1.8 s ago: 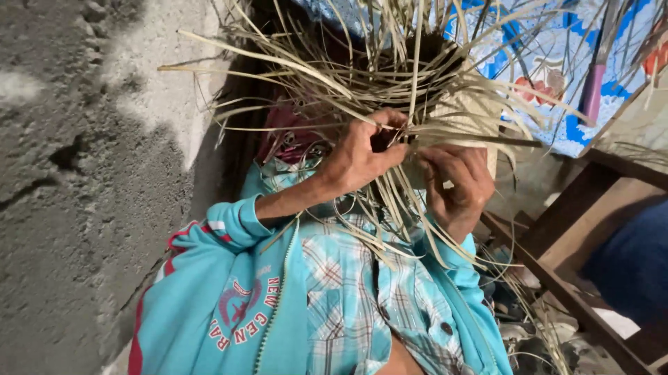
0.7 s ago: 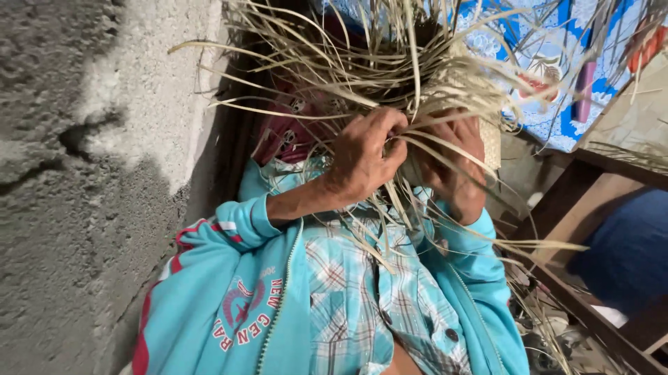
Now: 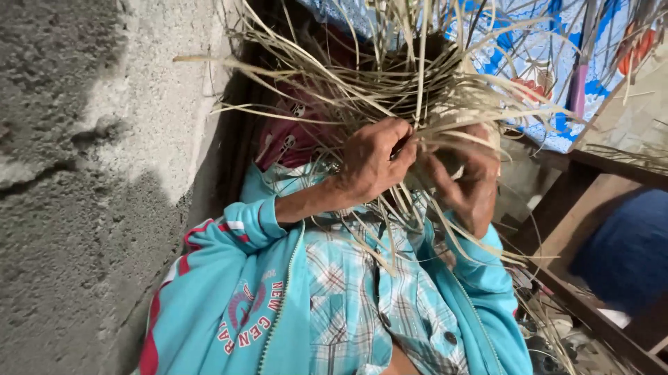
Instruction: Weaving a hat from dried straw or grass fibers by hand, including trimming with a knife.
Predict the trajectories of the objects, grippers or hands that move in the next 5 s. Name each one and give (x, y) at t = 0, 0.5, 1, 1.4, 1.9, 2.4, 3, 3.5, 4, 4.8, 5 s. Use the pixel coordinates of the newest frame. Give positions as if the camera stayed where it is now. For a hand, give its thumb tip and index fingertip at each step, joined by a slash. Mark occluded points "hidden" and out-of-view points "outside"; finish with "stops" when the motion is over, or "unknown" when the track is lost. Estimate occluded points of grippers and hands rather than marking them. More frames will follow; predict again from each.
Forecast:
partly woven straw hat: (438, 99) (445, 111) (438, 112) (431, 109) (435, 107) (438, 107) (444, 104) (438, 103) stops
left hand: (412, 141)/(408, 144) (423, 143)/(407, 156) (403, 153)/(394, 157) (384, 146)/(375, 161) (390, 154)/(385, 162) (383, 166)/(392, 165) (386, 163)/(389, 167) (394, 160)/(394, 166) (394, 166)/(395, 160) (398, 160)/(402, 160) (399, 153)/(405, 162)
right hand: (423, 152)/(423, 153) (389, 280)/(390, 279) (442, 165)/(439, 159) (417, 153)/(417, 144) (404, 166)/(407, 153) (395, 169)/(386, 155) (396, 174)/(392, 167) (402, 180)/(397, 169) (407, 165)/(400, 149) (408, 148)/(410, 140) (406, 155)/(407, 153)

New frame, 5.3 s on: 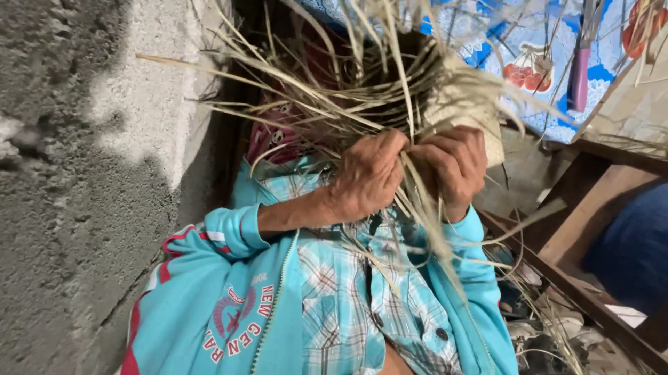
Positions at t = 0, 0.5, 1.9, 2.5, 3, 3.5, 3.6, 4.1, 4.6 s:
partly woven straw hat: (433, 98) (437, 98) (434, 107) (435, 98) (441, 97) (438, 95) (441, 98) (440, 108) (432, 111)
left hand: (400, 153)/(407, 150) (404, 143)/(410, 142) (413, 145)/(410, 147) (422, 148)/(423, 139) (417, 143)/(414, 132) (408, 133)/(408, 128) (409, 131)/(410, 132) (421, 134)/(407, 148) (409, 140)/(387, 157)
right hand: (406, 154)/(407, 145) (417, 158)/(419, 150) (496, 251)/(498, 247) (410, 153)/(419, 137) (413, 148)/(418, 130) (412, 152)/(421, 149) (410, 160)/(418, 155) (399, 234)/(400, 228) (384, 230)/(376, 209)

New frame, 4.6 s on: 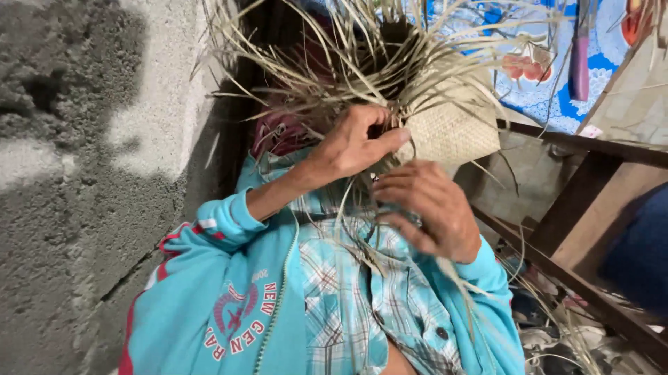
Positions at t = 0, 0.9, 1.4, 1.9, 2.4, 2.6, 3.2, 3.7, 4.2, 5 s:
partly woven straw hat: (428, 100) (432, 97) (432, 89) (431, 92) (434, 99) (438, 96) (441, 91) (437, 97) stops
left hand: (405, 129)/(385, 147) (379, 144)/(380, 151) (387, 145)/(395, 144) (394, 140)/(393, 145) (400, 151)/(399, 158) (401, 152)/(403, 156) (403, 146)/(408, 147) (410, 147)/(412, 146) (416, 158)/(417, 156) (417, 151)/(421, 146)
right hand: (381, 218)/(372, 197) (413, 165)/(409, 154) (397, 148)/(396, 139) (400, 159)/(399, 163) (402, 173)/(407, 170) (418, 172)/(419, 178) (405, 152)/(413, 126) (431, 176)/(434, 178) (439, 169)/(444, 173) (421, 160)/(425, 159)

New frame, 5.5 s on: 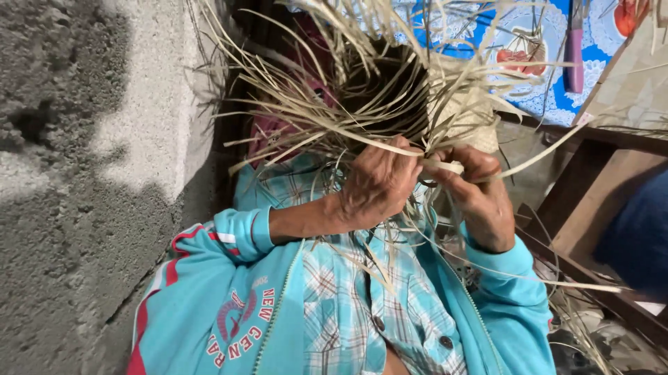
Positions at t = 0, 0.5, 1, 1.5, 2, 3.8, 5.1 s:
left hand: (418, 162)/(423, 157) (419, 165)/(425, 155) (411, 146)/(412, 154) (411, 156)/(418, 158) (417, 151)/(420, 147) (413, 141)/(413, 124) (414, 155)/(412, 134)
right hand: (427, 172)/(437, 173) (470, 194)/(466, 193) (422, 167)/(429, 152) (426, 174)/(429, 161) (433, 171)/(427, 171) (458, 164)/(454, 154) (467, 158)/(464, 154)

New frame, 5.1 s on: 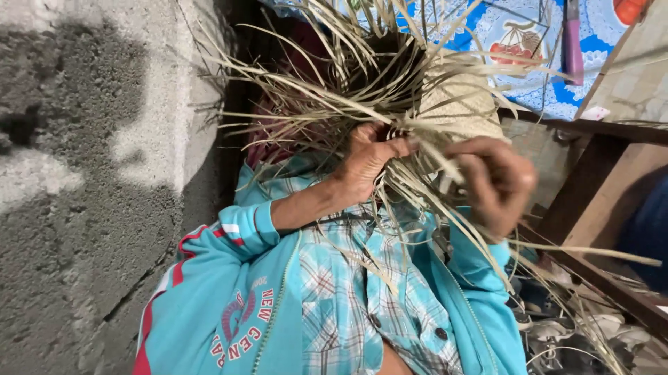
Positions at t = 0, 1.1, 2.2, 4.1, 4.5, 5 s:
partly woven straw hat: (428, 99) (433, 95) (429, 93) (418, 104) (406, 98) (403, 97)
left hand: (409, 151)/(407, 131) (408, 137)/(411, 147) (404, 120)/(401, 122) (399, 122)/(381, 139) (383, 97)/(369, 109) (362, 119)/(353, 132)
right hand: (461, 153)/(458, 149) (418, 133)/(427, 122) (405, 151)/(410, 131) (485, 114)/(489, 91) (456, 126)/(461, 108) (457, 126)/(466, 104)

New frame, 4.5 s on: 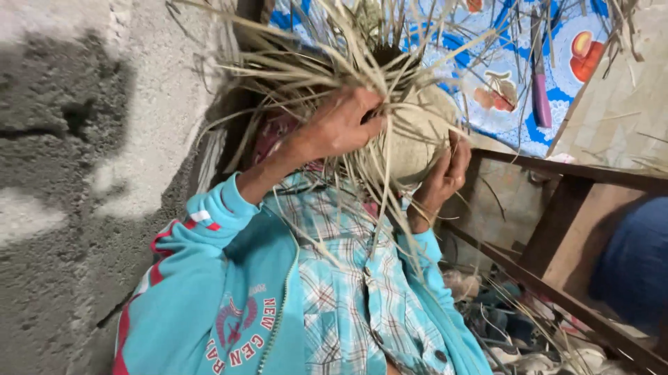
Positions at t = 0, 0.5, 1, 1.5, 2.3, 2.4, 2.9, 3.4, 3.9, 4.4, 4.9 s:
partly woven straw hat: (402, 117) (401, 115) (401, 114) (406, 109) (405, 116) (406, 118) (405, 111) (378, 131) (374, 134) (396, 114) (407, 114)
left hand: (383, 113)/(369, 123) (362, 132)/(352, 143) (362, 135)/(359, 141) (360, 140)/(354, 145) (356, 152)/(362, 153) (355, 153)/(361, 152) (370, 150)/(363, 151) (337, 193)/(337, 199) (321, 200)/(314, 208) (361, 169)/(360, 171) (373, 157)/(375, 158)
right hand: (445, 146)/(450, 130) (447, 145)/(456, 127) (465, 223)/(474, 208) (375, 144)/(369, 137) (370, 157)/(374, 150) (372, 161)/(377, 159) (372, 170)/(369, 165) (425, 160)/(443, 141) (397, 176)/(411, 154) (378, 182)/(376, 167) (380, 168)/(377, 160)

